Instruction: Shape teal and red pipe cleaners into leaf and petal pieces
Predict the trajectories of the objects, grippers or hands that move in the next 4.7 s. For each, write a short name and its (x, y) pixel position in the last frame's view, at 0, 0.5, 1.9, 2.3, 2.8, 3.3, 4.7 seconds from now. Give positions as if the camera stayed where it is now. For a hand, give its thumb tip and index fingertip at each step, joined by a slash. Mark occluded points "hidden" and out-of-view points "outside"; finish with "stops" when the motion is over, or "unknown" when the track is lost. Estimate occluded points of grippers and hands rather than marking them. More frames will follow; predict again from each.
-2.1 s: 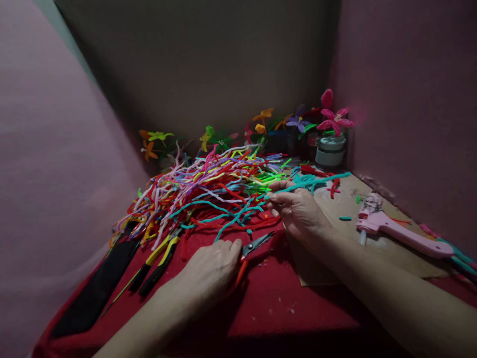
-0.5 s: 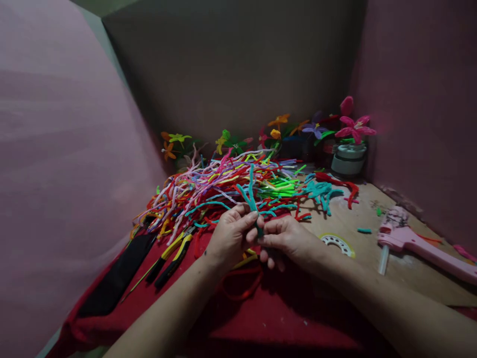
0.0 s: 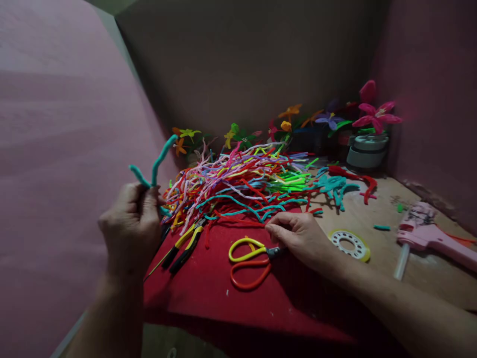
long teal pipe cleaners: (218, 210) (187, 219) stops
red pipe cleaner: (250, 223) (250, 223) (277, 215) (291, 194) (281, 205) (270, 195) (289, 193)
right hand: (268, 225)/(269, 236) (264, 240)/(265, 248) (263, 253)/(265, 261) (274, 206)/(263, 207) (318, 168)/(312, 166) (333, 166)/(327, 164) (278, 207)/(268, 207)

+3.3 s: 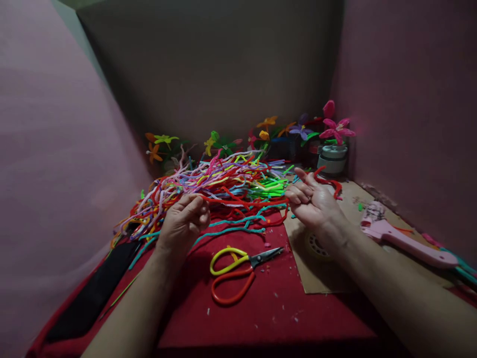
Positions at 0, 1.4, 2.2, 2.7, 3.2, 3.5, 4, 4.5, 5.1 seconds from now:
red pipe cleaner: (247, 205) (264, 202) (238, 206) (234, 214) (238, 218) (240, 212) (245, 211) (243, 210) (239, 208)
left hand: (205, 202)/(205, 203) (265, 208)/(266, 205) (240, 196)/(243, 203) (236, 198)/(239, 204) (241, 200)/(243, 203) (255, 218)/(256, 221) (250, 213)/(250, 216) (253, 218)/(254, 221) (251, 214)/(251, 219)
right hand: (306, 174)/(301, 172) (259, 215)/(249, 216) (258, 236)/(248, 235) (255, 219)/(246, 227) (252, 227)/(254, 239) (254, 222)/(253, 233) (256, 227)/(248, 230) (255, 227)/(252, 229) (254, 227)/(250, 224)

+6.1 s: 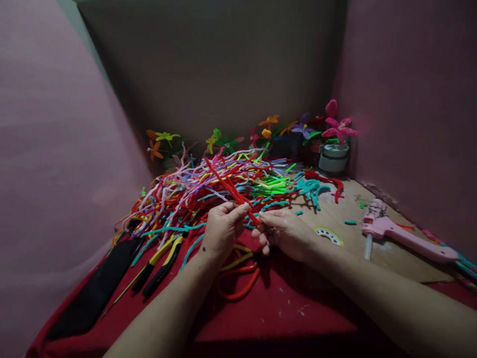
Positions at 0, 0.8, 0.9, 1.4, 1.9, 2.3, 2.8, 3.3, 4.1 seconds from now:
red pipe cleaner: (236, 195) (238, 197) (239, 197) (250, 199) (252, 196) (267, 209) (251, 229) (256, 213) (260, 209)
left hand: (252, 205)/(246, 214) (254, 207)/(249, 211) (256, 209)/(250, 214) (256, 208)/(256, 209) (258, 213)/(260, 211) (257, 226)/(257, 232) (259, 230)/(248, 235) (258, 227)/(263, 224) (256, 218)/(255, 221)
right hand: (257, 218)/(257, 227) (255, 221)/(260, 228) (255, 222)/(257, 228) (259, 219)/(261, 224) (262, 221)/(264, 224) (263, 233)/(264, 235) (264, 231)/(260, 240) (262, 226)/(260, 234) (259, 218)/(261, 228)

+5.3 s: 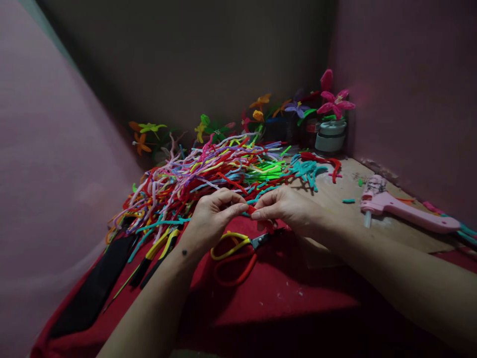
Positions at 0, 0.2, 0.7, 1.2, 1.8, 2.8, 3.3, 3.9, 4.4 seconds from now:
red pipe cleaner: (251, 210) (250, 211) (257, 239) (264, 236) (262, 234) (260, 227) (254, 211) (254, 230) (253, 226)
right hand: (252, 218)/(256, 224) (252, 217)/(255, 224) (246, 221)/(244, 229) (248, 219)/(253, 232) (248, 222)/(252, 232) (246, 214)/(249, 226) (248, 215)/(253, 225) (250, 215)/(252, 227) (250, 209)/(256, 224)

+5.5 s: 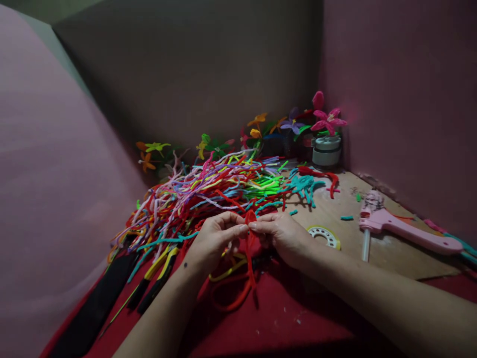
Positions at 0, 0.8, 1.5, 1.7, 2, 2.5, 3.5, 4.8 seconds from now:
red pipe cleaner: (250, 234) (250, 225) (252, 223) (252, 226) (249, 222) (255, 233) (257, 234) (256, 226)
left hand: (249, 225)/(245, 227) (253, 229)/(250, 234) (251, 229)/(244, 238) (251, 230)/(244, 236) (249, 226)/(245, 235) (258, 231)/(256, 242) (250, 249)/(264, 245) (253, 245)/(260, 241)
right hand: (250, 226)/(260, 236) (250, 222)/(256, 223) (248, 225)/(249, 228) (247, 228)/(248, 231) (250, 216)/(252, 223) (252, 214)/(252, 219) (256, 211)/(260, 214) (251, 218)/(251, 223)

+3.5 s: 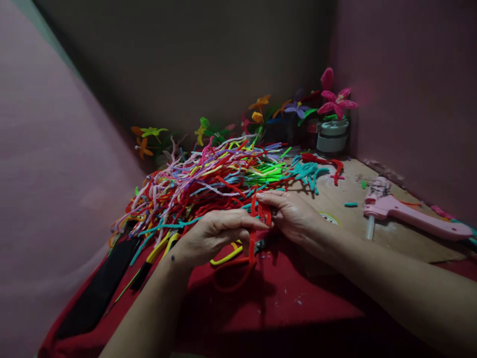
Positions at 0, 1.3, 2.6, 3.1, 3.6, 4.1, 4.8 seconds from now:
red pipe cleaner: (258, 219) (257, 212) (259, 213) (261, 214) (261, 209) (262, 212) (249, 200)
left hand: (252, 233)/(266, 230) (254, 230)/(261, 227) (255, 225)/(255, 195) (260, 240)/(255, 191) (262, 218)/(260, 216) (261, 218)/(263, 217) (252, 211)/(248, 214)
right hand: (258, 197)/(261, 200) (252, 204)/(252, 209) (255, 199)/(254, 201) (258, 196)/(259, 199) (258, 194)/(261, 199) (258, 195)/(262, 198) (253, 201)/(259, 203)

